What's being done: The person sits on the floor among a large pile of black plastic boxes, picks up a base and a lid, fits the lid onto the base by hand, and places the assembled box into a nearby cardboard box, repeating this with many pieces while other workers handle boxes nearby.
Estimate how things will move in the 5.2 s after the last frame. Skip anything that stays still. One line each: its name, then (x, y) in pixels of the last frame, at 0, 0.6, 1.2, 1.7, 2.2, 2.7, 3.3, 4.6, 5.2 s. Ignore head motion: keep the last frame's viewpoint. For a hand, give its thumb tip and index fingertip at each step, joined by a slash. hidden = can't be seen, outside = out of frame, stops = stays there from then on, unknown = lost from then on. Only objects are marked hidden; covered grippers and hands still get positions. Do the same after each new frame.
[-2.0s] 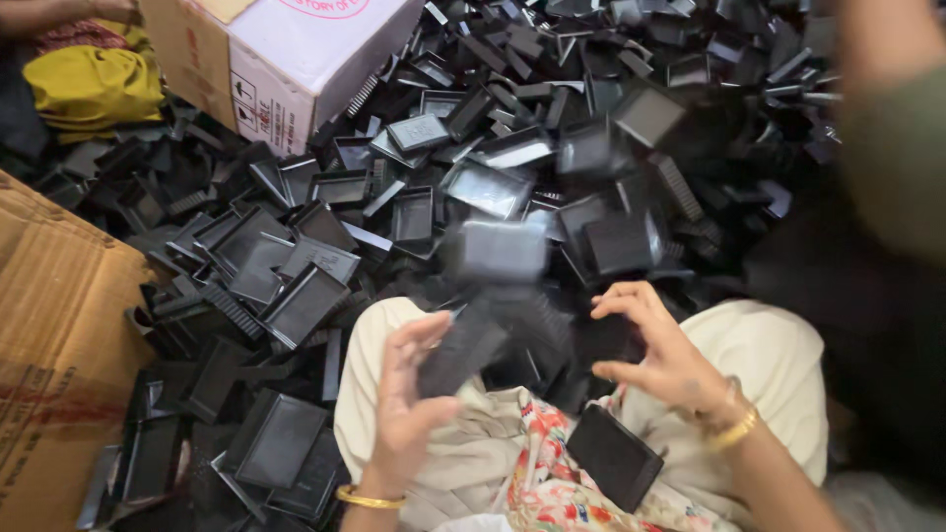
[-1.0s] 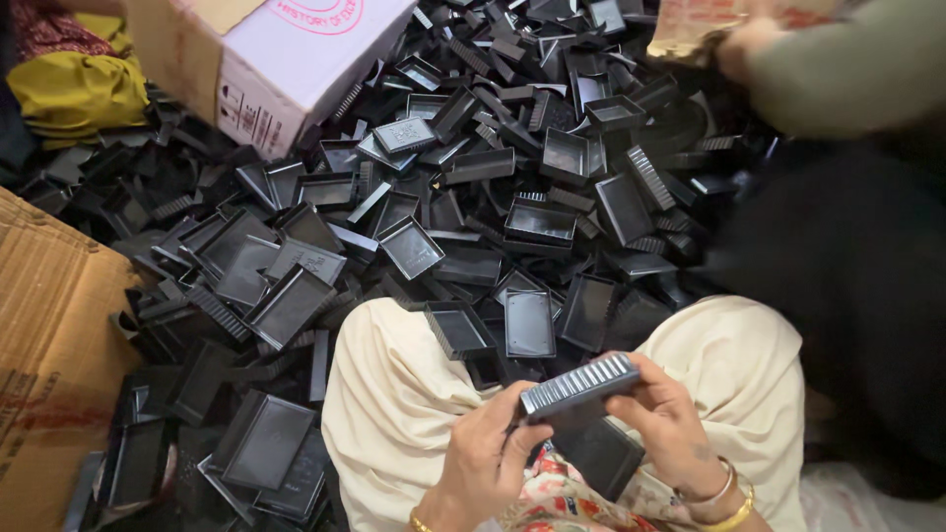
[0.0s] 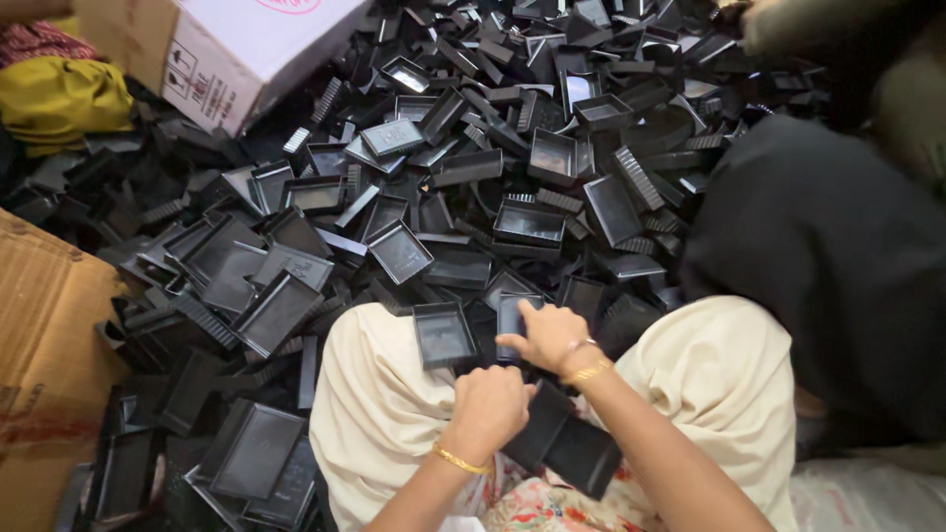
black ribbed plastic lid: (535, 426) (559, 479) (559, 479) (559, 479) (559, 479) (559, 479) (559, 479) hidden hidden
black plastic box base: (516, 322) (506, 316) (589, 379) (573, 400) (566, 421) (507, 457) (507, 457) hidden hidden
black ribbed plastic lid: hidden hidden (550, 399) (549, 408) (564, 411) (509, 446) stops
black ribbed plastic lid: hidden hidden hidden hidden hidden (482, 318) (470, 293) (579, 359) (615, 462)
black plastic box base: hidden hidden hidden hidden hidden (560, 333) (553, 302) (571, 353) (615, 465)
left hand: (533, 395)/(510, 392) outside/(543, 469) (587, 460)/(542, 373) (585, 474)/(536, 385) (540, 446)/(535, 404) (497, 352)/(488, 336) (450, 308)/(445, 286) (554, 413)/(535, 347) (532, 387)/(526, 332)
right hand: (496, 332)/(524, 308) (510, 347)/(516, 301) (590, 433)/(613, 311) (577, 458)/(592, 329) (582, 423)/(579, 382) (575, 313)/(598, 280) (544, 324)/(564, 298) (587, 385)/(597, 312) (605, 309)/(615, 281)

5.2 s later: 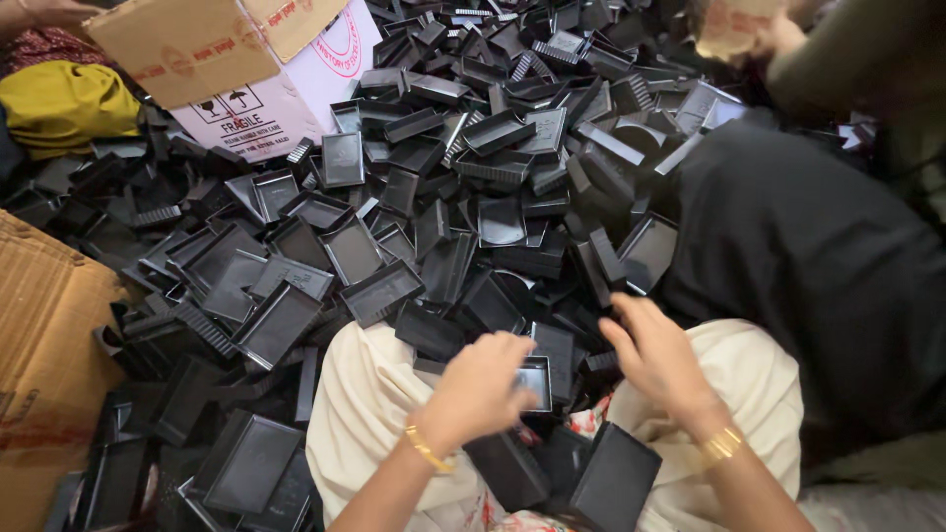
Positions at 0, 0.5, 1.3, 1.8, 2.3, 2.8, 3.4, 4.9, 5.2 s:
black ribbed plastic lid: hidden (461, 327) (563, 395) (584, 413) (643, 488) stops
black plastic box base: hidden (551, 318) (578, 395) (586, 423) (643, 492) (643, 492) (643, 492) hidden hidden
black ribbed plastic lid: hidden hidden hidden hidden hidden (520, 320) (417, 335) (550, 384) (537, 459)
black plastic box base: hidden hidden hidden (551, 361) (551, 361) (552, 367) (537, 386) hidden hidden
left hand: (532, 402)/(528, 347) (479, 350)/(433, 308) (545, 452)/(542, 368) (558, 450)/(546, 398) (497, 307)/(491, 275) (510, 373)/(512, 337) (421, 374)/(390, 310) (536, 428)/(520, 358) (500, 489)/(505, 449)
right hand: (606, 325)/(616, 298) (566, 354)/(588, 340) (599, 434)/(639, 303) (604, 429)/(593, 386) (558, 349)/(578, 324) (568, 359)/(558, 307) (562, 301)/(569, 259) (578, 392)/(568, 333) (594, 455)/(579, 394)

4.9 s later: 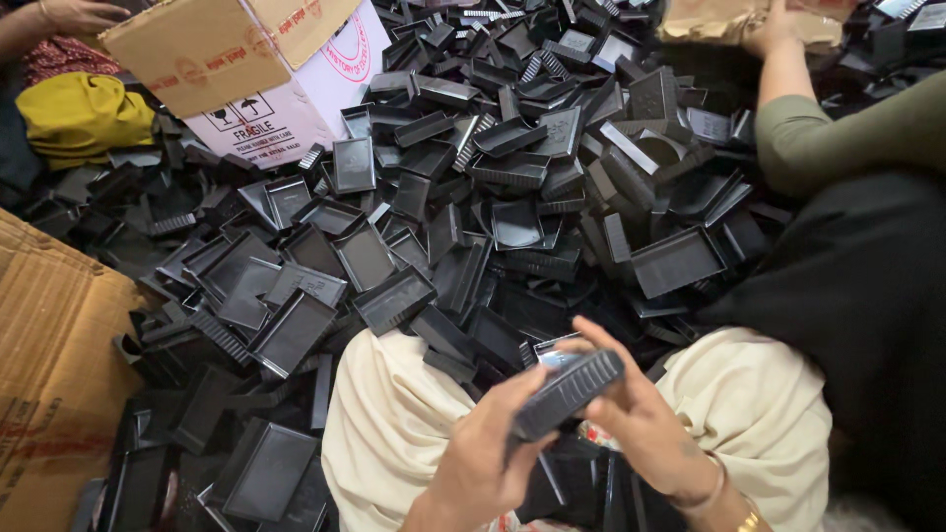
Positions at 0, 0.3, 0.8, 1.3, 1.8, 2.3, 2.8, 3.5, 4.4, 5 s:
black ribbed plastic lid: (665, 499) (665, 499) (665, 499) (665, 499) (667, 507) (670, 516) (672, 524) (648, 513) (606, 517) (622, 445)
black ribbed plastic lid: (568, 393) (555, 469) (523, 489) (523, 489) hidden hidden hidden hidden hidden hidden
black ribbed plastic lid: hidden hidden hidden (569, 271) (598, 365) (605, 382) (520, 500) (543, 529) (422, 451) (416, 399)
black plastic box base: (676, 262) (676, 262) (696, 263) (694, 282) (611, 369) (610, 394) (520, 506) outside hidden hidden
left hand: (554, 438)/(537, 367) (517, 500)/(522, 458) (548, 334)/(568, 311) (558, 278)/(552, 267) (610, 409)/(591, 346) (603, 461)/(595, 363) (507, 523)/(508, 471) (504, 530)/(551, 479) (413, 492)/(411, 442) (403, 398)/(399, 368)
right hand: (595, 400)/(585, 339) (613, 464)/(596, 401) (601, 296)/(604, 255) (690, 313)/(733, 254) (631, 402)/(636, 329) (642, 400)/(653, 323) outside/(642, 445) outside/(626, 459) outside/(551, 493) (642, 492)/(603, 427)

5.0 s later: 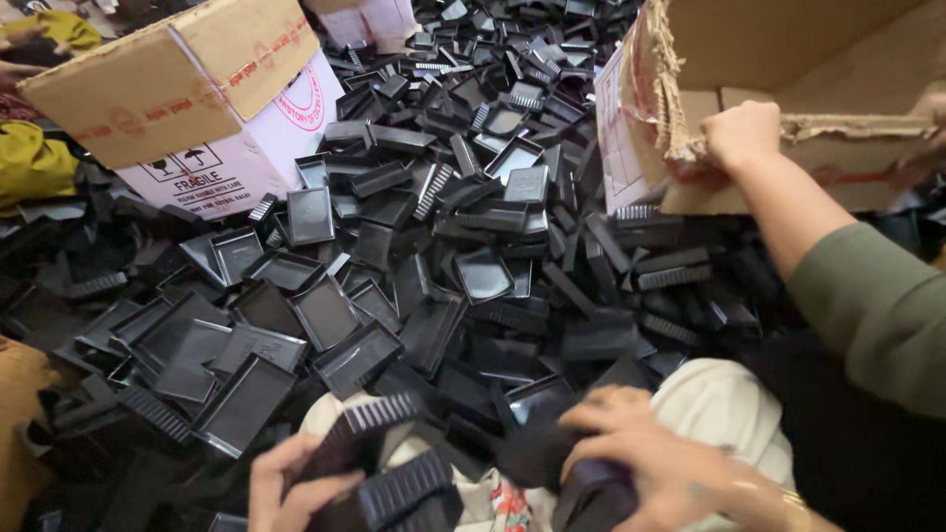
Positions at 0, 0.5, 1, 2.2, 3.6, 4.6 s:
black ribbed plastic lid: (594, 495) outside hidden hidden hidden hidden
black ribbed plastic lid: (377, 465) outside hidden hidden hidden hidden
black plastic box: hidden hidden hidden hidden (620, 500) (584, 514)
left hand: (362, 466)/(357, 433) (797, 82)/outside (655, 212)/(653, 148) unknown
right hand: outside/(575, 478) outside (715, 132)/(752, 82) (783, 136)/(839, 97) outside/(638, 424) outside/(603, 460)

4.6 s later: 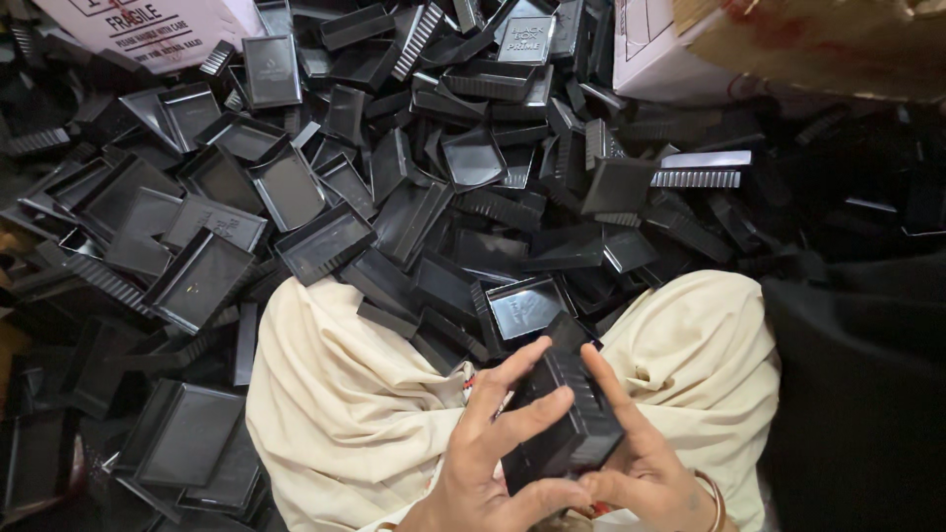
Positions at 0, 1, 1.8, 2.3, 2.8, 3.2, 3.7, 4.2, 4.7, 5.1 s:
black ribbed plastic lid: hidden hidden (488, 258) (492, 297) (542, 365) (553, 369) (563, 364) (555, 381) (570, 368) (652, 215)
black plastic box base: hidden hidden (569, 271) (551, 341) (578, 354) (578, 358) (578, 355) (573, 371) (579, 364) (652, 220)
left hand: (582, 499)/(561, 394) (497, 283)/(504, 270) (476, 261)/(469, 242) (484, 324)/(467, 288) (558, 424)/(538, 348) (555, 436)/(544, 354) (570, 431)/(565, 356) (546, 447)/(551, 367) (562, 438)/(561, 352) (522, 333)/(513, 284)

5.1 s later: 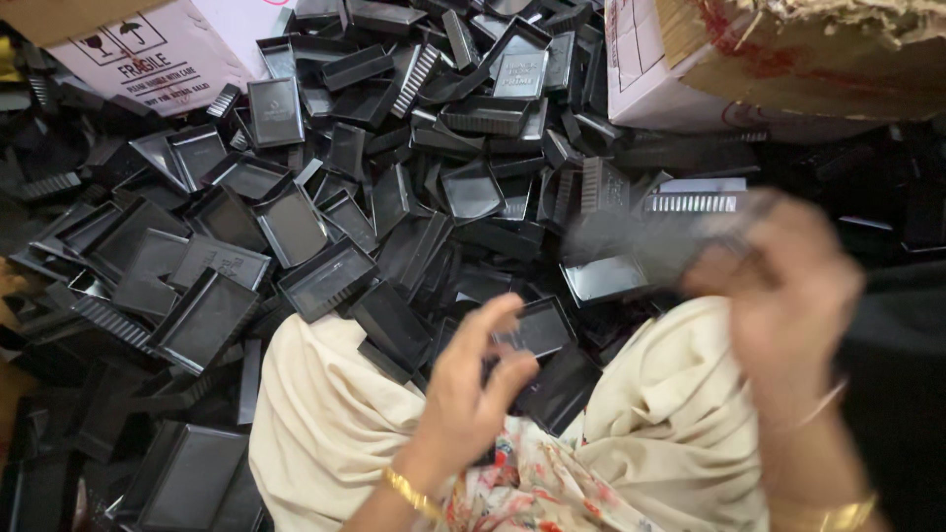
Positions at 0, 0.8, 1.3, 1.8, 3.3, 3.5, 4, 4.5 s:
black ribbed plastic lid: hidden (468, 338) (570, 429) (573, 389) hidden hidden hidden hidden
black plastic box base: hidden (609, 333) (612, 425) (578, 402) hidden hidden hidden hidden
black ribbed plastic lid: hidden hidden hidden hidden (413, 351) (445, 321) (563, 406) (568, 373)
black plastic box base: hidden hidden hidden hidden (674, 247) (586, 327) (573, 400) (571, 385)
left hand: (524, 364)/(514, 315) (489, 372)/(461, 300) (575, 514)/(569, 400) (536, 440)/(532, 381) (386, 359)/(376, 319) (402, 350)/(413, 330) (549, 480)/(556, 399) (549, 422)/(535, 357)
right hand: (696, 283)/(706, 246) (614, 373)/(611, 309) (617, 466)/(637, 314) (616, 403)/(606, 348) (674, 297)/(685, 266) (622, 372)/(628, 308) (626, 404)/(626, 300) (611, 380)/(598, 326)

